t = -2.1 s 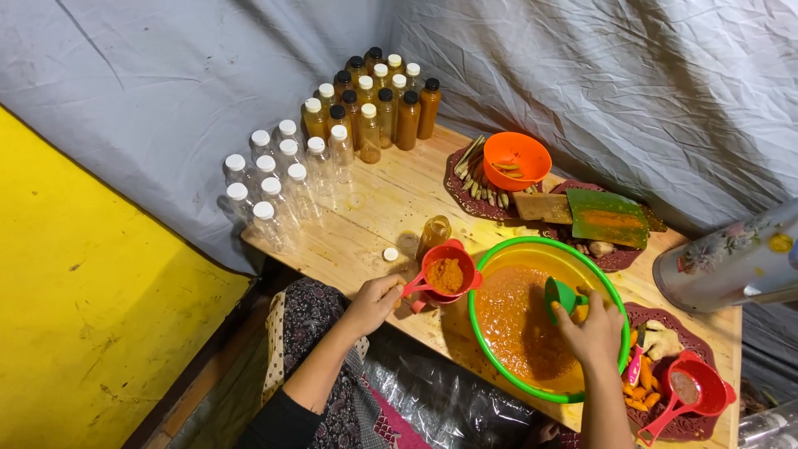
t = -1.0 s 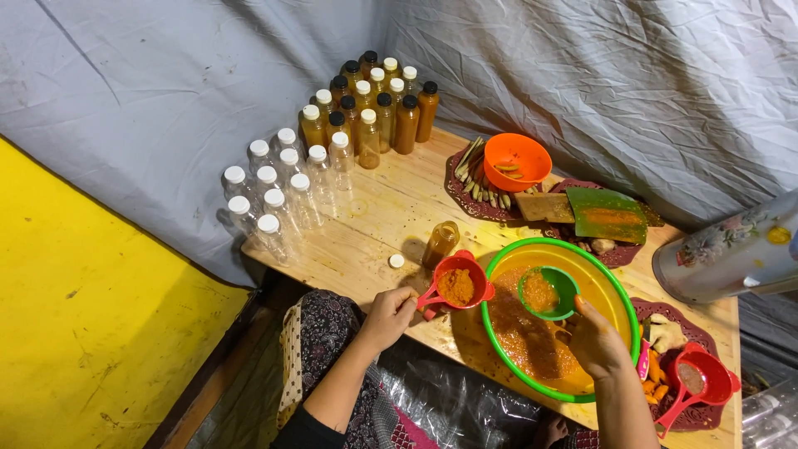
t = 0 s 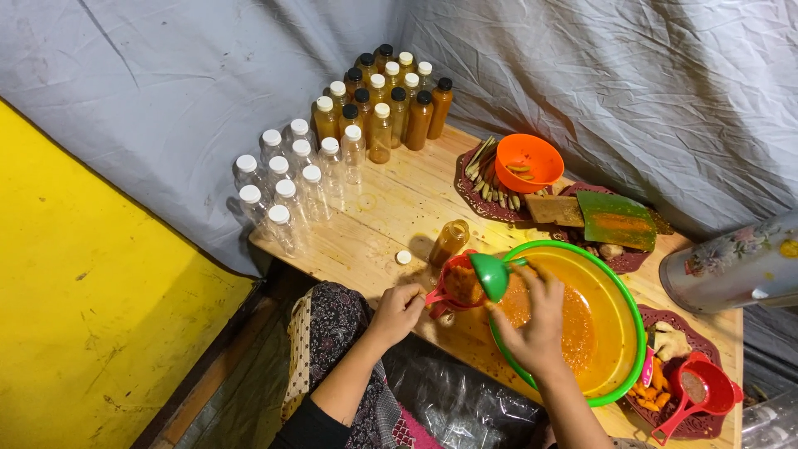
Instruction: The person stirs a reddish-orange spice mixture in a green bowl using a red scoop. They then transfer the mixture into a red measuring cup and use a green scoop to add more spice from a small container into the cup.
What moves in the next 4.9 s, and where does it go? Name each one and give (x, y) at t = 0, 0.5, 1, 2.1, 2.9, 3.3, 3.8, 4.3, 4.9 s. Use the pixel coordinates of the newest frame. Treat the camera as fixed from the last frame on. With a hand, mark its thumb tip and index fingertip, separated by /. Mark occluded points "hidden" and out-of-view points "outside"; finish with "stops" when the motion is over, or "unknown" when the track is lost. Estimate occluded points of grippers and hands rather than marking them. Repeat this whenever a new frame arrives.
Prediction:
green plastic scoop: (491, 274) (571, 315) (572, 324) (569, 327) (567, 326) (566, 327) (564, 328) (563, 328) (546, 300)
left hand: (421, 299)/(420, 310) (421, 296)/(428, 305) (423, 298)/(428, 307) (433, 297)/(436, 307) (433, 297)/(431, 308) (432, 295)/(430, 308) (432, 295)/(430, 309) (432, 295)/(430, 308) (438, 292)/(435, 312)
right hand: (487, 304)/(513, 265) (567, 338)/(605, 320) (563, 344)/(603, 331) (561, 346)/(601, 333) (559, 347)/(599, 333) (556, 346)/(594, 330) (553, 346)/(593, 330) (554, 346)/(590, 329) (542, 306)/(555, 299)

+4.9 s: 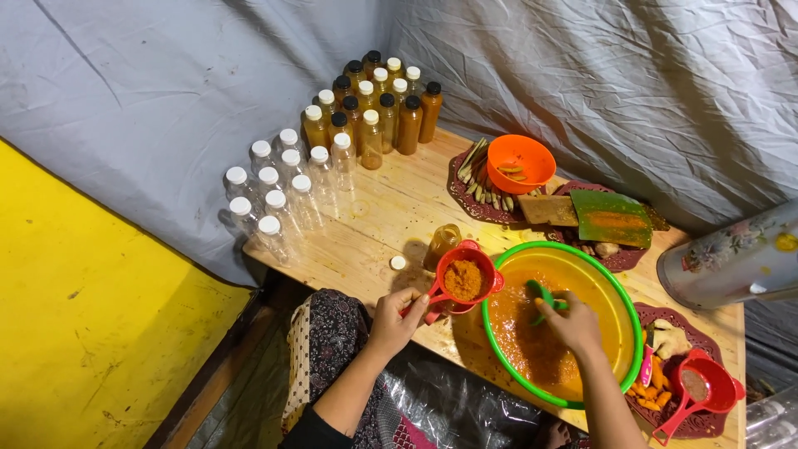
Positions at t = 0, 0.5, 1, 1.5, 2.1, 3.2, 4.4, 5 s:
green plastic scoop: (541, 298) (510, 312) (548, 287) (487, 265) (543, 278) (570, 340) (572, 310) (511, 304)
right hand: (537, 304)/(551, 296) (532, 307)/(531, 317) (580, 292)/(563, 289) (486, 284)/(504, 252) (547, 302)/(576, 270) (554, 357)/(596, 348) (567, 320)/(596, 307) (521, 304)/(521, 302)

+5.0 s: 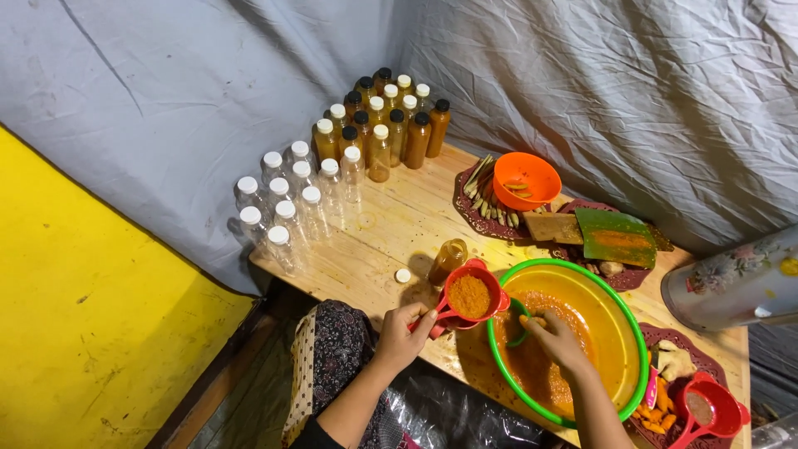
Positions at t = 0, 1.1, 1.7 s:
green plastic scoop: (514, 321) (498, 287) (508, 288)
right hand: (525, 320)/(525, 319) (510, 295)/(518, 272) (500, 320)/(532, 281)

